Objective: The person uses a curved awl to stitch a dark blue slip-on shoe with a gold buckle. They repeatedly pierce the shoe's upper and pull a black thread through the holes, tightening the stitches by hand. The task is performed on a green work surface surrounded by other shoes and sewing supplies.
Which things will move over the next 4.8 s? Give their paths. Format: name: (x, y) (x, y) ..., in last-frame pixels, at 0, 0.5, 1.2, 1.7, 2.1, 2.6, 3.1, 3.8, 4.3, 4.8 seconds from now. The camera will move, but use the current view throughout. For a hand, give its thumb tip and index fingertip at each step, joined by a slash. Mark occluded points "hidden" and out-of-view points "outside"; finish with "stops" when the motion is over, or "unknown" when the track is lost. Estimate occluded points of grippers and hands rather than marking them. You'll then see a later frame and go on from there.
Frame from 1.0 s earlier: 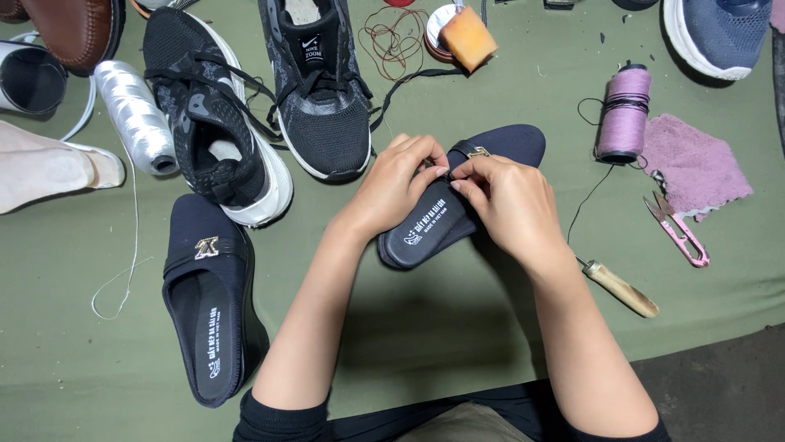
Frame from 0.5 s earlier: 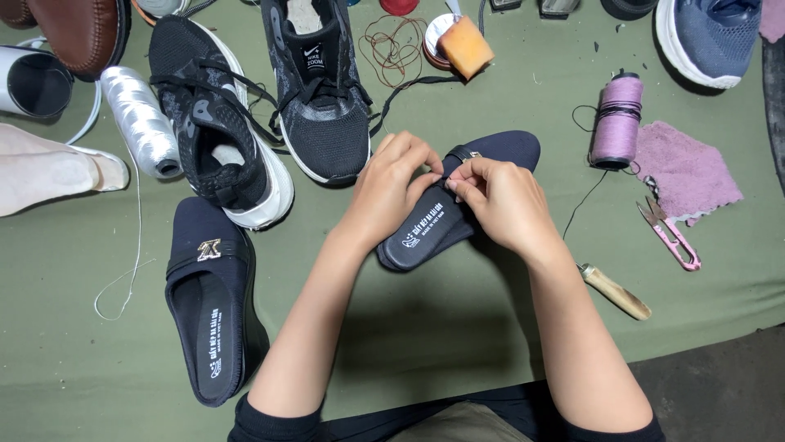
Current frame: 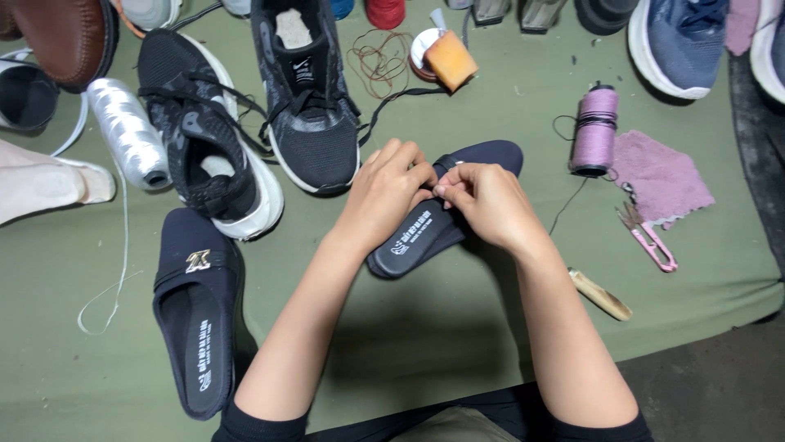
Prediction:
dark blue slip-on shoe with gold buckle: (446, 205) (451, 204) (453, 213) (473, 231) (472, 238) (460, 242) (454, 236) (432, 217) (454, 235) (473, 244)
black stitching thread: hidden hidden hidden (438, 223) (422, 245) (376, 280) (382, 347) (383, 344) (383, 342) (401, 324)
left hand: (428, 195)/(425, 186) (427, 203)/(423, 196) (397, 217)/(410, 217) (425, 259)/(436, 268) (396, 270)/(417, 273) (336, 290)/(353, 299) (353, 342)/(344, 313) (382, 226)/(391, 230) (421, 259)/(425, 270) (441, 273)/(457, 291)
right hand: (445, 192)/(442, 196) (430, 212)/(432, 198) (436, 252)/(436, 252) (451, 308)/(444, 320) (424, 311)/(427, 310) (424, 306)/(420, 300) (424, 308)/(423, 310) (386, 295)/(391, 298) (478, 252)/(468, 270) (479, 279)/(480, 286)

